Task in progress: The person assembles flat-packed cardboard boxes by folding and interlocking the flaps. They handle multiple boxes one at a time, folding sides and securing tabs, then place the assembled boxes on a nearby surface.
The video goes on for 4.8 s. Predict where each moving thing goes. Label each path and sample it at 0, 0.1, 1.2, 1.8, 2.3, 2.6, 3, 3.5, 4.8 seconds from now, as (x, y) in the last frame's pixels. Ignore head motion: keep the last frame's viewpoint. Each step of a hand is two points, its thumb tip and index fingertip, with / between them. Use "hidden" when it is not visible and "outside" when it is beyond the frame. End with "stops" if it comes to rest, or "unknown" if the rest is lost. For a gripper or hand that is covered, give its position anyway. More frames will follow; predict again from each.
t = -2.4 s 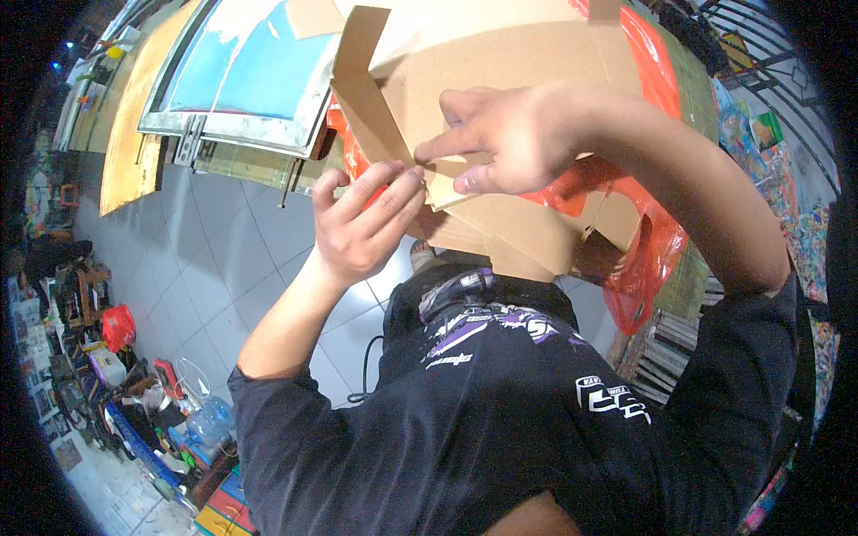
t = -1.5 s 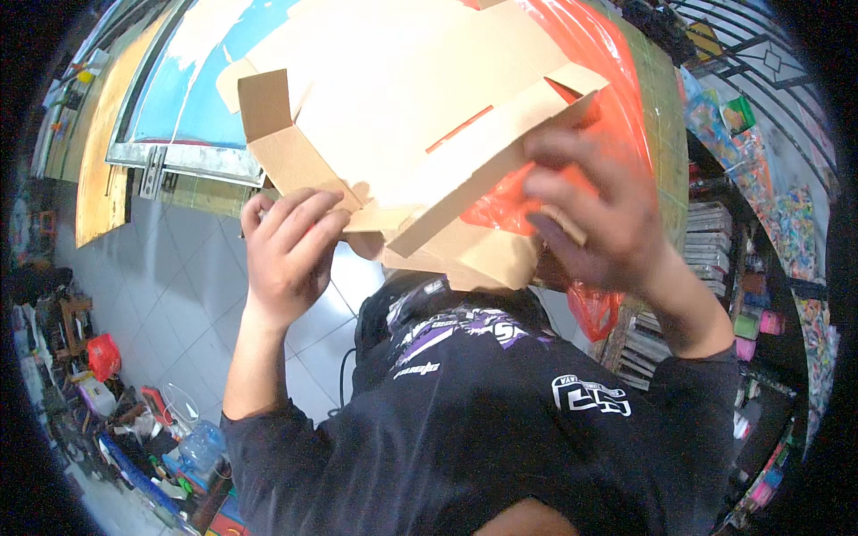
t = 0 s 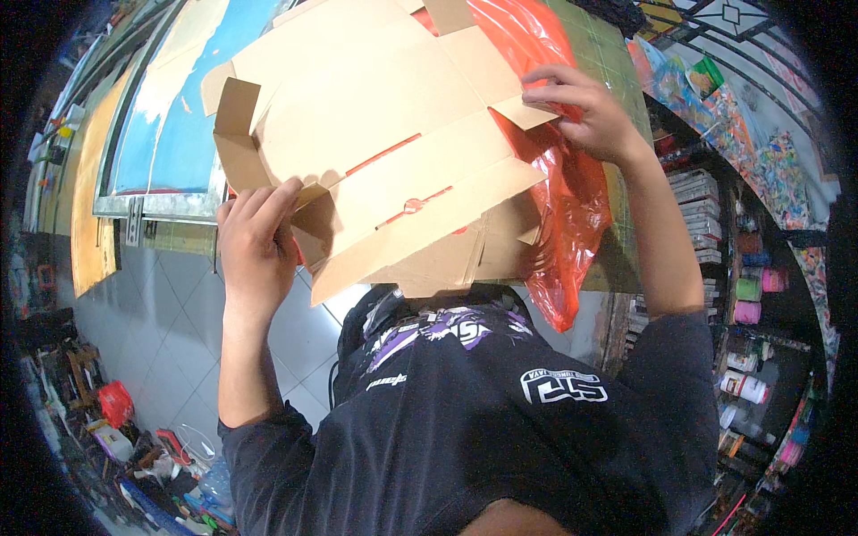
brown cardboard mailer box: (369, 121) (368, 122) (361, 127) (357, 121) (353, 122) (355, 113) (351, 109) (340, 100) (367, 103)
left hand: (279, 219)/(297, 182) (280, 217)/(298, 182) (308, 257)/(298, 187) (311, 241)/(285, 162) (304, 231)/(304, 190) (306, 223)/(300, 178) (337, 298)/(303, 180) (307, 212)/(303, 184) (303, 213)/(261, 160)
right hand: (557, 111)/(528, 98) (545, 103)/(523, 91) (490, 128)/(484, 115) (497, 132)/(490, 116) (510, 134)/(503, 122) (494, 144)/(485, 115) (492, 170)/(497, 144) (463, 65)/(459, 53) (476, 85)/(485, 101)

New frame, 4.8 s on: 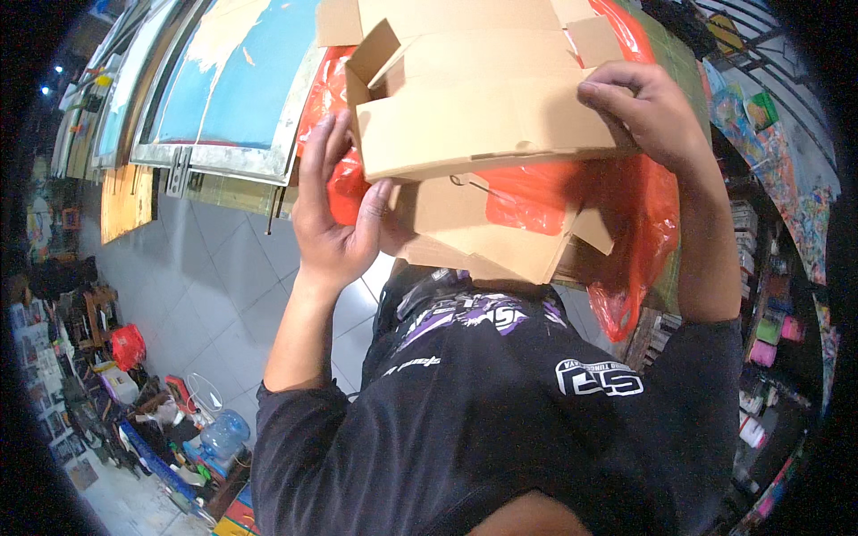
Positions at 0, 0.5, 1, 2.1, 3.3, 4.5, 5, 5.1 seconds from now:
brown cardboard mailer box: (476, 87) (488, 80) (482, 77) (475, 93) (470, 90) (471, 56) (468, 38) (465, 40)
left hand: (391, 189)/(353, 126) (480, 145)/(464, 85) (457, 141)/(415, 56) (263, 148)/(223, 109) (344, 142)/(350, 100) (374, 74)/(352, 111) (350, 65)/(303, 45) (352, 75)/(301, 49)
right hand: (581, 91)/(585, 108) (637, 86)/(613, 61) (632, 143)/(629, 133) (598, 157)/(596, 146) (595, 150)/(593, 139) (600, 137)/(614, 84) (580, 109)/(581, 71) (583, 110)/(582, 71)

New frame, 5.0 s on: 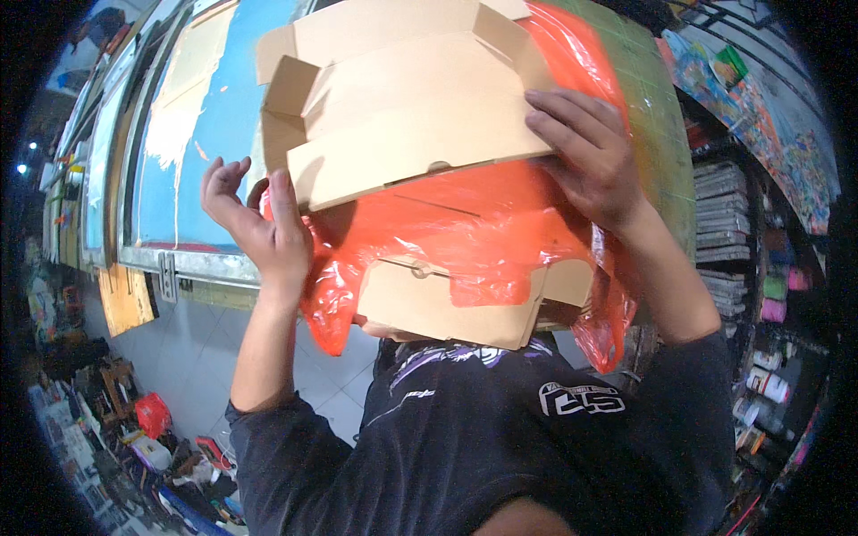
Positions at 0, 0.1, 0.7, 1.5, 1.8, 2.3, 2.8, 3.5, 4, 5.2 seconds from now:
brown cardboard mailer box: (409, 94) (408, 94) (417, 139) (428, 146) (425, 173) (450, 242) (447, 246) (449, 237) (452, 232) (447, 213)
left hand: (291, 172)/(242, 158) (295, 187)/(240, 169) (327, 237)/(246, 199) (361, 257)/(296, 203) (381, 285)/(291, 178) (407, 346)/(410, 308) (412, 353)/(415, 322) (220, 268)/(216, 229) (310, 230)/(330, 207) (280, 84)/(281, 75)
right hand: (538, 157)/(531, 117) (541, 157)/(533, 118) (555, 197)/(539, 155) (554, 207)/(536, 177) (556, 213)/(540, 200) (568, 282)/(540, 265) (555, 302)/(541, 282) (653, 153)/(640, 111) (560, 145)/(538, 137) (563, 28)/(554, 13)

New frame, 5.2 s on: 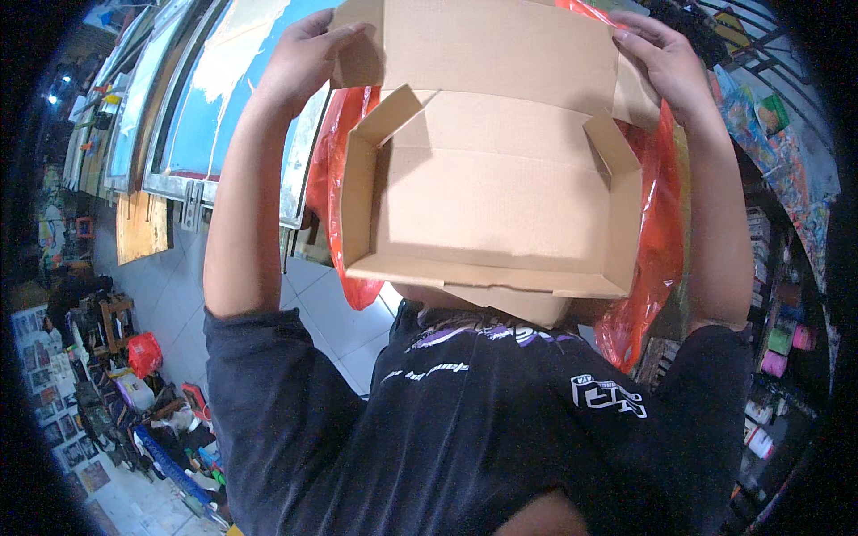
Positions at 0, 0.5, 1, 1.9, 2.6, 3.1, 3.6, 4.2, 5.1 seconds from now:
brown cardboard mailer box: (489, 188) (488, 211) (503, 257) (512, 246) (508, 261) (506, 238) (526, 251) (507, 270) (528, 155)
left hand: (351, 32)/(351, 27) (334, 156)/(317, 138) (375, 244)/(388, 219) (527, 359)/(564, 285) (365, 363)/(343, 188) (299, 379)/(319, 148) (247, 320)/(300, 178) (338, 330)/(378, 259) (483, 231)/(481, 176)
right hand: (625, 36)/(617, 22) (682, 117)/(688, 70) (672, 199)/(663, 168) (729, 266)/(725, 222) (730, 233)/(690, 167) (753, 155)/(712, 106) (743, 237)/(709, 158) (624, 339)/(642, 311) (598, 240)/(609, 197)

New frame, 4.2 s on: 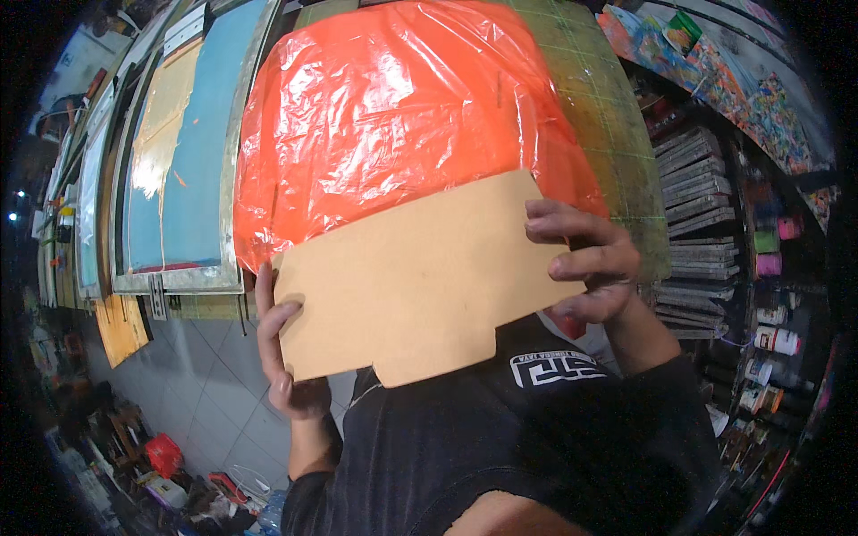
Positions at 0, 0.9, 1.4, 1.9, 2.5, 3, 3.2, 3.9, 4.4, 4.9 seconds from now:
brown cardboard mailer box: (422, 275) (402, 170) (397, 169) (399, 168) (397, 170) (400, 173) (402, 168) (399, 168) (413, 145) (435, 121)
left hand: (273, 365)/(296, 298) (374, 247)/(347, 201) (375, 252)/(360, 218) (375, 249)/(361, 219) (374, 244)/(359, 218) (400, 243)/(367, 220) (395, 242)/(368, 223) (307, 247)/(250, 219) (271, 239)/(236, 201) (285, 157)/(332, 142)
right hand: (551, 302)/(551, 268) (488, 217)/(474, 172) (474, 219)/(477, 193) (479, 216)/(477, 188) (473, 212)/(476, 186) (473, 222)/(468, 206) (472, 226)/(470, 205) (514, 187)/(544, 112) (517, 189)/(556, 110) (577, 76)/(546, 57)

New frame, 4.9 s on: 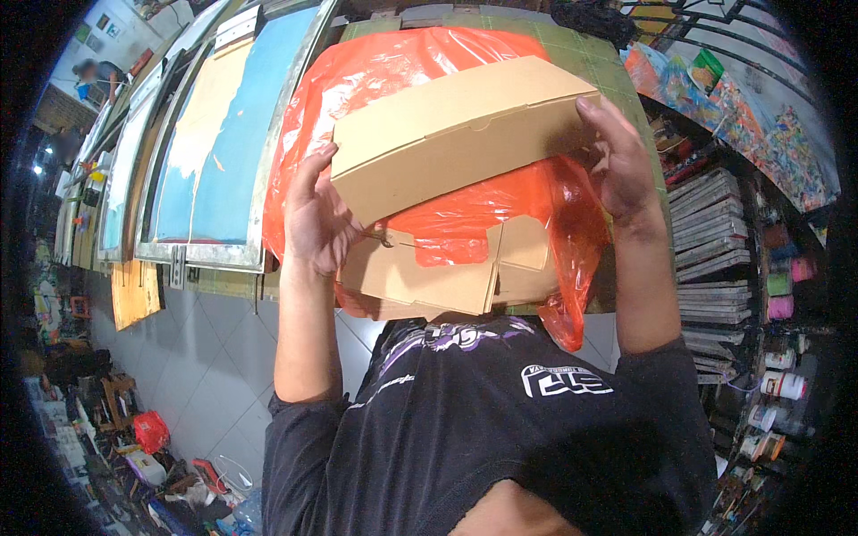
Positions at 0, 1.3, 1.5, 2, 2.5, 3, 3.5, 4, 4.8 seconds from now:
brown cardboard mailer box: (459, 134) (589, 53) (588, 52) (590, 52) (598, 99) stops
flat cardboard box blank: (436, 279) (436, 279) (436, 279) (436, 279) (436, 279) (436, 279) (460, 278) (434, 272) (399, 342)
left hand: (325, 147)/(367, 144) (257, 211)/(298, 188) (248, 225)/(284, 198) (330, 234)/(322, 200) (419, 313)/(410, 254) (393, 308)/(397, 254) (435, 313)/(424, 274) (346, 298)/(341, 286) (287, 319)/(304, 306)
right hand: (586, 101)/(563, 85) (607, 75)/(611, 87) (611, 76)/(638, 78) (571, 85)/(589, 53) (554, 204)/(561, 143) (628, 270)/(650, 230) (531, 398)/(551, 376) (478, 386)/(497, 369) (483, 410)/(470, 407)

